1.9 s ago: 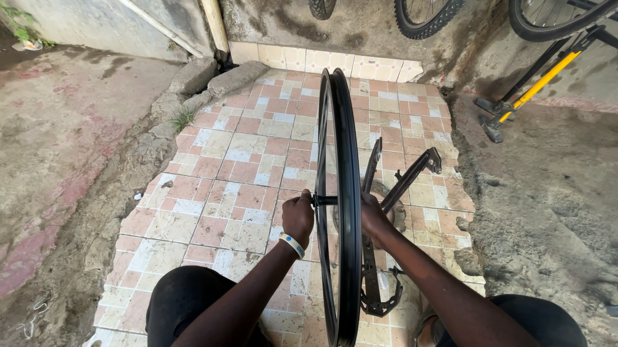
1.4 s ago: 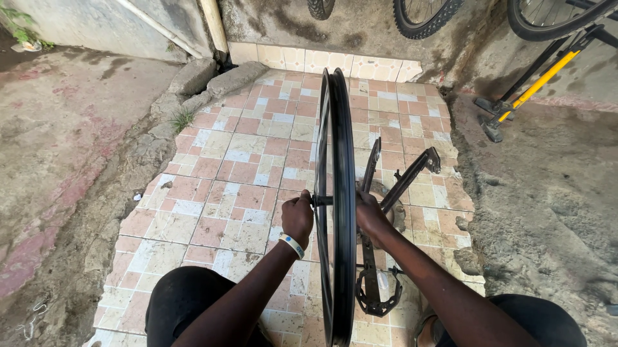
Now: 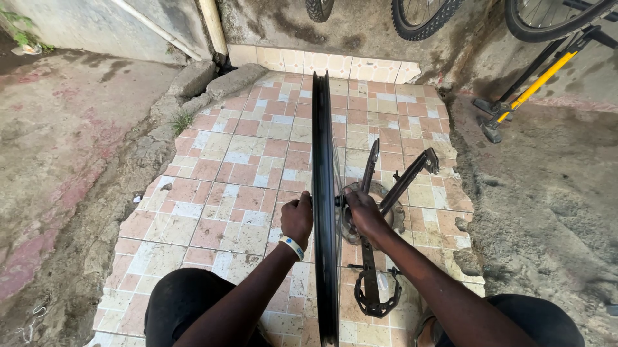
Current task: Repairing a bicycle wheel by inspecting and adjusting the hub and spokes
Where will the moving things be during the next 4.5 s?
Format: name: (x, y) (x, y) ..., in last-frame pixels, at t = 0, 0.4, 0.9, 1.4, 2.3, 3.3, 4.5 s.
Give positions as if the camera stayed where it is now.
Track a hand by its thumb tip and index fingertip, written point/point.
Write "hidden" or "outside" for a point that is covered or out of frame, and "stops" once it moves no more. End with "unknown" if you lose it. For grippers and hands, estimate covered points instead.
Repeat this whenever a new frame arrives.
black spoked bicycle wheel without tire: (325, 203) (321, 203) (309, 224) (307, 215) (310, 230) (311, 238) (311, 232)
left hand: (306, 195)/(313, 212) (303, 191)/(310, 208) (282, 173)/(282, 164) (297, 172)/(304, 173) (306, 189)/(306, 181) (311, 190)/(315, 186) (313, 181)/(319, 175)
right hand: (349, 190)/(342, 204) (347, 187)/(341, 204) (328, 206)/(330, 213) (314, 216)/(327, 204) (318, 201)/(317, 191) (320, 205)/(321, 212) (324, 202)/(322, 202)

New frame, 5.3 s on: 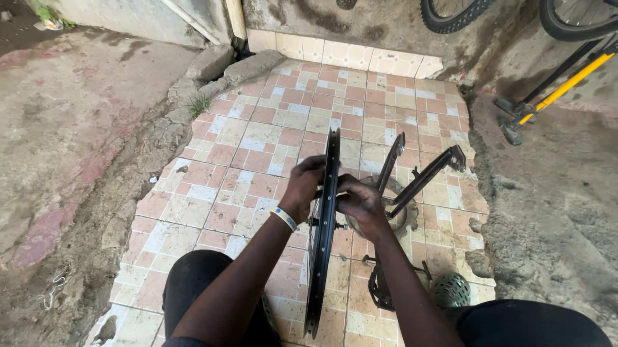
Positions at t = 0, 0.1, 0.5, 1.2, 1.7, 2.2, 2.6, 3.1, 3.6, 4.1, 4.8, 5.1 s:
black spoked bicycle wheel without tire: (323, 227) (323, 227) (323, 212) (320, 203) (321, 187) (331, 169) (330, 188) (341, 191) (331, 206) (333, 190) (322, 242) (328, 246)
left hand: (324, 168)/(330, 159) (327, 167)/(336, 162) (321, 157)/(322, 162) (321, 172)/(323, 192) (331, 144)/(323, 146) (324, 168)/(326, 168) (339, 163)/(328, 167) (341, 174)/(347, 192) (328, 141)/(325, 127) (330, 178)/(332, 186) (326, 184)/(336, 166) (330, 195)/(332, 191)
right hand: (333, 209)/(336, 198) (330, 209)/(333, 197) (339, 186)/(339, 191) (324, 183)/(337, 178) (317, 215)/(325, 211) (307, 229)/(319, 211) (334, 179)/(340, 167) (343, 179)/(352, 173) (338, 185)/(344, 192) (345, 177)/(348, 157) (342, 183)/(345, 171) (342, 183)/(339, 175)

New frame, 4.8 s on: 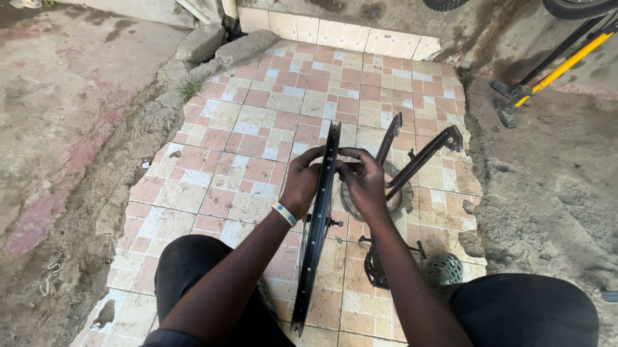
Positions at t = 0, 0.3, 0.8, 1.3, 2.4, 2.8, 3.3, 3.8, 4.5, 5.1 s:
black spoked bicycle wheel without tire: (318, 224) (324, 227) (333, 222) (322, 226) (325, 227) (327, 227) (324, 230) (337, 230) (321, 225) (326, 228)
left hand: (322, 165)/(332, 146) (326, 177)/(328, 172) (334, 178)/(334, 178) (330, 180)/(332, 176) (339, 180)/(344, 180) (339, 176)/(345, 175) (324, 166)/(331, 160) (332, 169)/(337, 165) (337, 173)/(342, 169) (340, 178)/(343, 179)
right hand: (338, 163)/(341, 151) (338, 164)/(334, 155) (336, 164)/(329, 157) (331, 166)/(333, 160) (339, 165)/(341, 165) (339, 171)/(346, 165) (333, 182)/(331, 176) (344, 161)/(340, 151) (337, 160)/(340, 158) (339, 167)/(343, 165)

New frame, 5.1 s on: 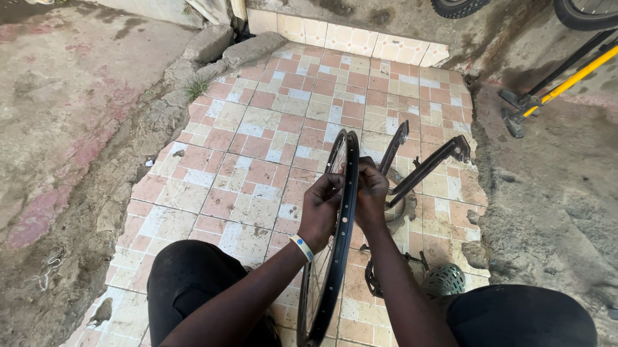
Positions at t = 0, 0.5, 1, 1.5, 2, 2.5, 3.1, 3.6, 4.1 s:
left hand: (345, 188)/(348, 189) (346, 188)/(349, 189) (323, 176)/(336, 174) (336, 164)/(336, 158) (341, 188)/(352, 184) (348, 183)/(354, 187) (342, 182)/(351, 189) (344, 185)/(351, 184) (342, 194)/(353, 186)
right hand: (344, 176)/(348, 174) (349, 171)/(350, 172) (345, 177)/(350, 179) (339, 198)/(344, 195) (359, 174)/(351, 169) (353, 177)/(354, 176) (351, 177)/(351, 174) (357, 174)/(354, 172) (355, 173)/(353, 172)

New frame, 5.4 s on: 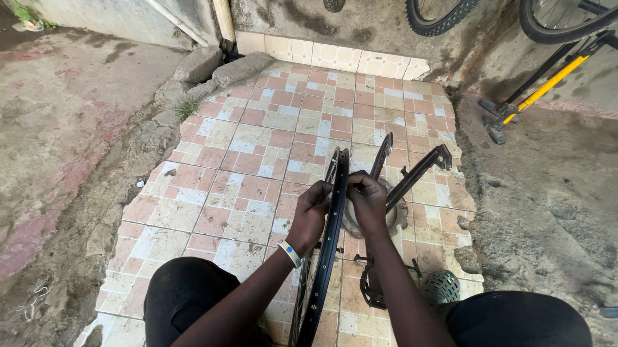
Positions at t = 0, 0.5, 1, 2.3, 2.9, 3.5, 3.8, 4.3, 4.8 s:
black spoked bicycle wheel without tire: (322, 249) (314, 253) (333, 257) (323, 255) (322, 255) (324, 256) (326, 256) (326, 256) (321, 264)
left hand: (329, 199)/(340, 196) (324, 184)/(328, 176) (333, 204)/(344, 198) (328, 199)/(337, 198) (327, 203)/(337, 197) (332, 208)/(341, 199) (332, 210)/(342, 201) (334, 206)/(344, 196) (324, 190)/(331, 185)
right hand: (346, 190)/(347, 185) (335, 195)/(336, 191) (348, 182)/(343, 180) (337, 187)/(334, 184) (336, 186)/(337, 185) (338, 186)/(339, 192) (337, 184)/(341, 191) (341, 184)/(343, 187) (339, 196)/(334, 200)

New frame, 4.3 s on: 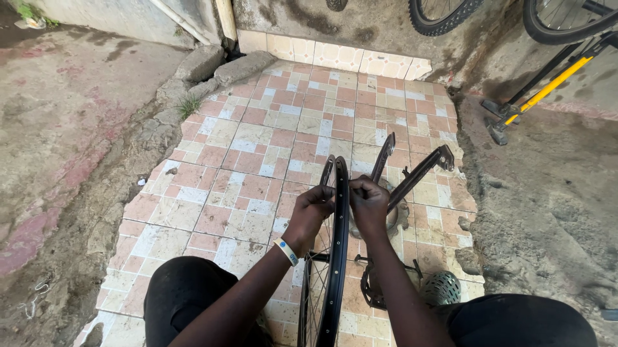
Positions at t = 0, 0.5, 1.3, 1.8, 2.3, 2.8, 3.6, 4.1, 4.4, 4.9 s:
black spoked bicycle wheel without tire: (327, 256) (322, 264) (341, 260) (328, 253) (322, 253) (328, 253) (327, 254) (326, 254) (327, 254) (327, 265)
left hand: (337, 206)/(346, 196) (326, 190)/(333, 185) (345, 205)/(349, 204) (332, 200)/(340, 195) (332, 203)/(341, 204) (333, 207)/(343, 200) (335, 206)/(343, 200) (334, 209)/(342, 202) (329, 193)/(340, 196) (330, 195)/(340, 195)
right hand: (344, 185)/(345, 188) (341, 196)/(337, 201) (347, 191)/(343, 188) (344, 184)/(346, 188) (342, 188)/(345, 186) (338, 187)/(338, 190) (348, 189)/(346, 187) (341, 186)/(345, 194) (343, 188)/(346, 192) (348, 185)/(345, 184)

